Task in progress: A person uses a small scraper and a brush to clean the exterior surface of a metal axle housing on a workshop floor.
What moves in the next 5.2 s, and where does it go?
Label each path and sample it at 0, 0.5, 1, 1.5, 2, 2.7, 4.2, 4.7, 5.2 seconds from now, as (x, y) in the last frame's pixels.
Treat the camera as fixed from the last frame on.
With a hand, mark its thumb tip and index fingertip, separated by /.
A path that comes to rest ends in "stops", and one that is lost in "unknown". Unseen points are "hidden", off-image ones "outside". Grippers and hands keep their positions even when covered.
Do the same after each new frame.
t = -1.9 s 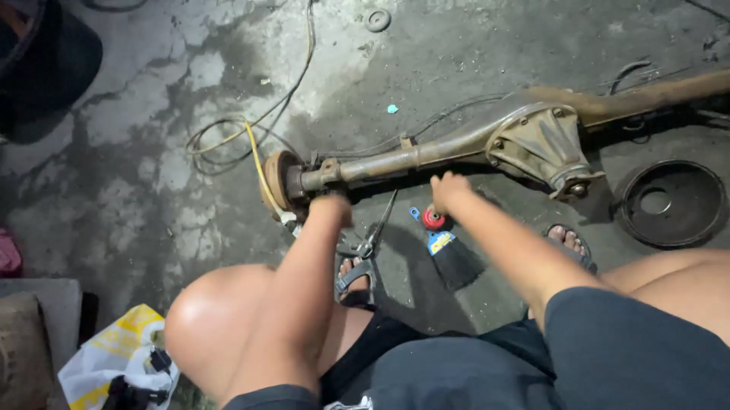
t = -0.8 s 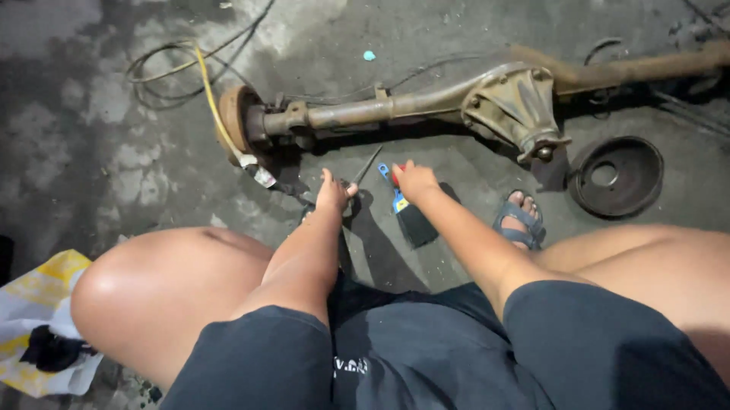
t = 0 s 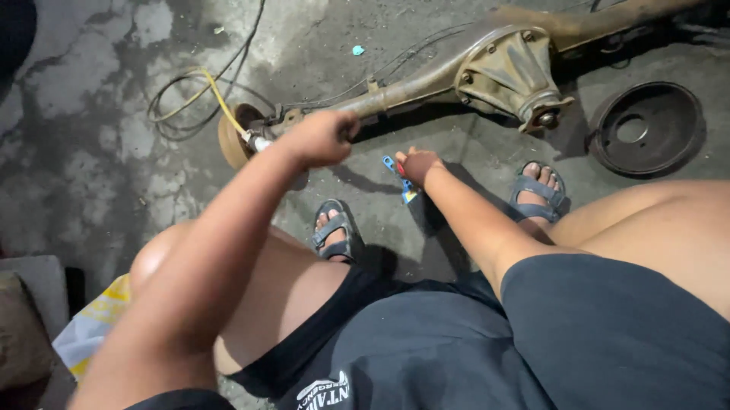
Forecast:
metal air blow gun with hose: (343, 130) (315, 101) (305, 100) (282, 94) (281, 91) (291, 91) (279, 83) (261, 90) (247, 90)
red wire cup brush: (401, 169) (404, 167) (381, 145) (390, 85) (394, 91) (420, 90) (400, 79) (365, 99) (337, 106)
left hand: (349, 146)/(352, 139) (316, 123)/(313, 94) (309, 109)/(312, 97) (293, 104)/(288, 110) (290, 103)/(289, 108) (302, 100)/(296, 100) (295, 93)/(265, 116) (273, 102)/(253, 111) (263, 101)/(231, 121)
right hand: (403, 172)/(404, 163) (407, 176)/(408, 157) (375, 160)/(382, 135) (380, 99)/(397, 79) (388, 108)/(401, 82) (416, 108)/(426, 76) (391, 89)/(408, 73) (358, 113)/(371, 89) (331, 121)/(340, 98)

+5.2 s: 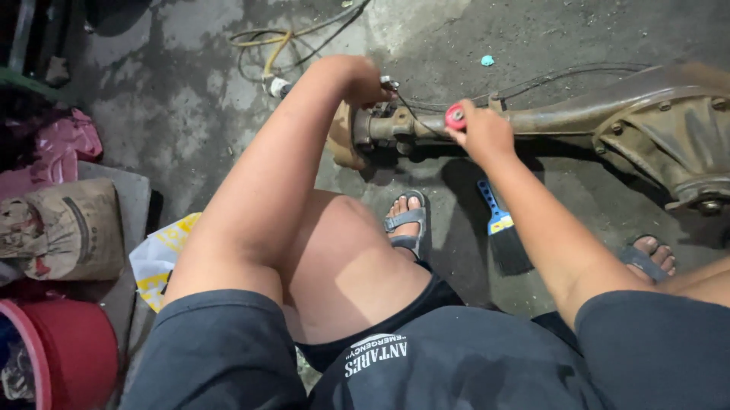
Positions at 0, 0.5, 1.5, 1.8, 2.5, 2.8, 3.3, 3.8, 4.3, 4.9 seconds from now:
metal air blow gun with hose: (388, 84) (381, 85) (402, 79) (404, 81) (392, 82) (389, 67) (389, 66) (388, 70) (391, 75) (391, 82)
red wire cup brush: (456, 117) (476, 104) (605, 74) (543, 101) (521, 103) (554, 96) (563, 99) (529, 125) (520, 132) (549, 124)
left hand: (399, 99)/(359, 110) (392, 99)/(359, 105) (413, 95)/(394, 100) (411, 100)/(391, 105) (412, 97)/(373, 105) (406, 83)/(371, 95) (407, 84)/(364, 96) (404, 87)/(372, 101) (397, 93)/(374, 97) (396, 98)/(376, 106)
right hand: (447, 131)/(463, 110) (460, 113)/(483, 105) (586, 84)/(632, 71) (526, 114)/(561, 94) (501, 109)/(535, 101) (534, 100)/(578, 90) (543, 102)/(588, 91) (511, 135)/(548, 117) (506, 145)/(534, 121) (525, 129)/(569, 118)

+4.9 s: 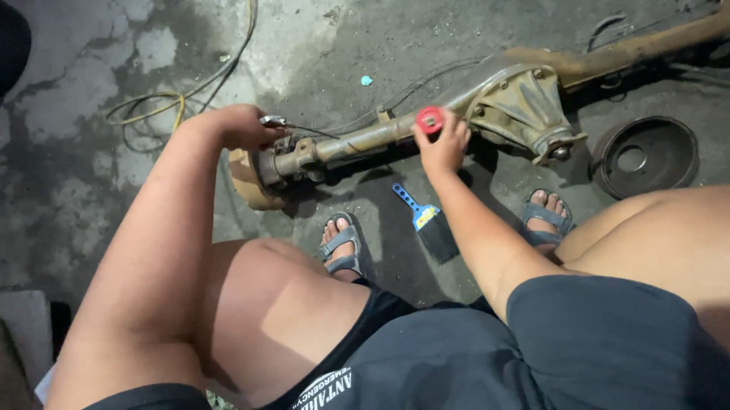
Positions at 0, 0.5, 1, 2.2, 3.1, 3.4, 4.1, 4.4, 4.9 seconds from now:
metal air blow gun with hose: (273, 121) (285, 126) (291, 121) (293, 120) (289, 122) (289, 123) (326, 117) (353, 110) (350, 115)
red wire cup brush: (430, 121) (461, 145) (458, 142) (459, 141) (466, 136) (465, 135) (460, 131) (460, 126) (460, 138)
left hand: (282, 134)/(267, 146) (294, 142)/(278, 152) (300, 141)/(284, 148) (299, 137)/(286, 140) (300, 141)/(282, 152) (302, 139)/(283, 151) (343, 131)/(331, 137) (373, 122)/(361, 137) (366, 129)/(355, 140)
right hand: (414, 130)/(443, 112) (455, 135)/(467, 145) (445, 139)/(465, 139) (447, 138)/(468, 139) (454, 128)/(467, 140) (456, 127)/(468, 140) (449, 124)/(463, 135) (450, 118)/(462, 130) (454, 128)/(462, 145)

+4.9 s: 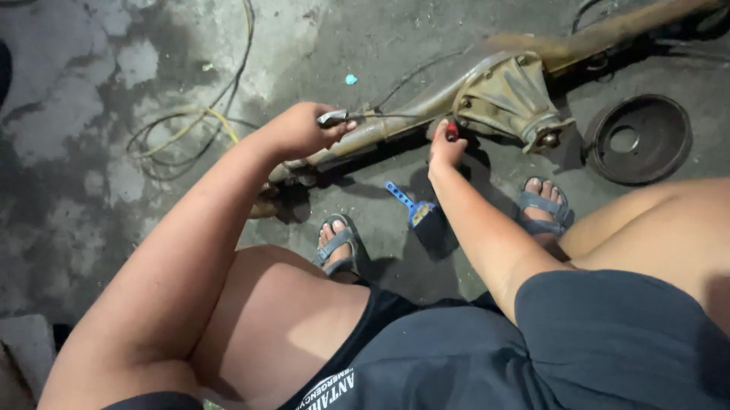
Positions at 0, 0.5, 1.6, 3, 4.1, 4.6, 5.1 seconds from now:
metal air blow gun with hose: (333, 117) (323, 118) (310, 124) (274, 112) (246, 115) (240, 113) (254, 109)
red wire cup brush: (451, 131) (437, 104) (442, 140) (422, 143) (389, 136) (432, 79) (401, 120)
left hand: (350, 130)/(340, 142) (339, 130)/(330, 134) (323, 137)/(315, 141) (297, 125)/(280, 132) (273, 126)/(250, 149) (268, 125)/(241, 144) (280, 122)/(260, 136)
right hand: (444, 121)/(453, 138) (423, 102)/(443, 106) (448, 126)/(444, 142) (430, 131)/(429, 150) (377, 142)/(396, 132) (412, 84)/(436, 82) (389, 132)/(411, 112)

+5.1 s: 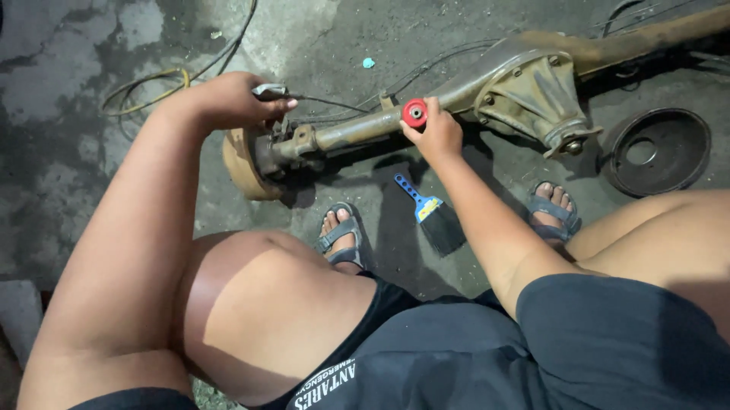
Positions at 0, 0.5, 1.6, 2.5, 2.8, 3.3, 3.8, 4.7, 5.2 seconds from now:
metal air blow gun with hose: (270, 91) (277, 91) outside (447, 59) (445, 60) (447, 35) (448, 34) (439, 45) (437, 47)
red wire cup brush: (415, 113) (437, 108) hidden (576, 34) (568, 26) (526, 23) (522, 17) (566, 24) (577, 29)
left hand: (297, 108)/(273, 120) (296, 110)/(285, 127) outside/(404, 16) (456, 72)/(429, 75) (454, 69)/(427, 76) (456, 45)/(428, 57) (458, 43)/(426, 55) (448, 57)/(426, 60) (440, 65)/(429, 65)
right hand: (402, 125)/(426, 105) (419, 126)/(443, 104) unknown

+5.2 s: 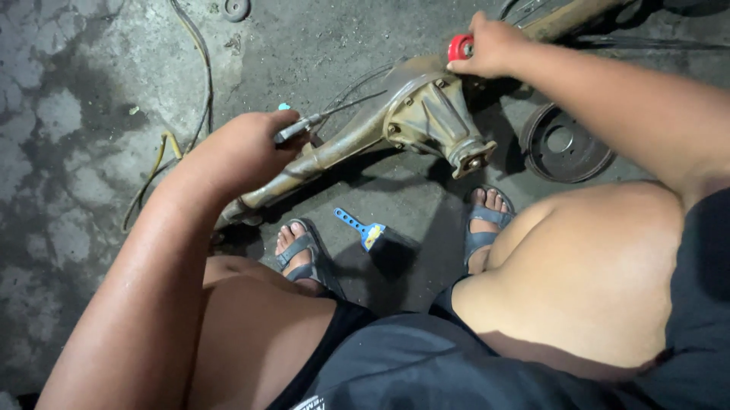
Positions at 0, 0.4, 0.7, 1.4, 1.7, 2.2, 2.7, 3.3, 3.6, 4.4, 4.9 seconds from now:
metal air blow gun with hose: (298, 128) (300, 126) (306, 129) (304, 133) (302, 131) (305, 129) (367, 173) (375, 179) (343, 176) (346, 174) (350, 173)
red wire cup brush: (461, 49) (475, 50) (484, 53) (476, 56) (474, 58) (461, 56) (429, 53) (411, 61) (408, 108) (422, 122) (422, 118)
left hand: (304, 145)/(298, 142) (301, 147)/(293, 145) (310, 145)/(301, 143) (311, 150)/(300, 144) (306, 150)/(302, 137) (317, 142)/(295, 149) (363, 190)/(354, 182) (369, 194)/(365, 184) (343, 185)/(332, 184) (348, 187)/(336, 189) (352, 184)/(336, 187)
right hand: (451, 67)/(478, 31) (460, 62)/(494, 35) (465, 62)/(503, 43) (464, 50)/(492, 80) (467, 44)/(486, 84) (448, 45)/(473, 77) (416, 70)/(442, 42) (404, 78)/(417, 49) (417, 125)/(409, 92) (428, 140)/(415, 105) (429, 135)/(411, 100)

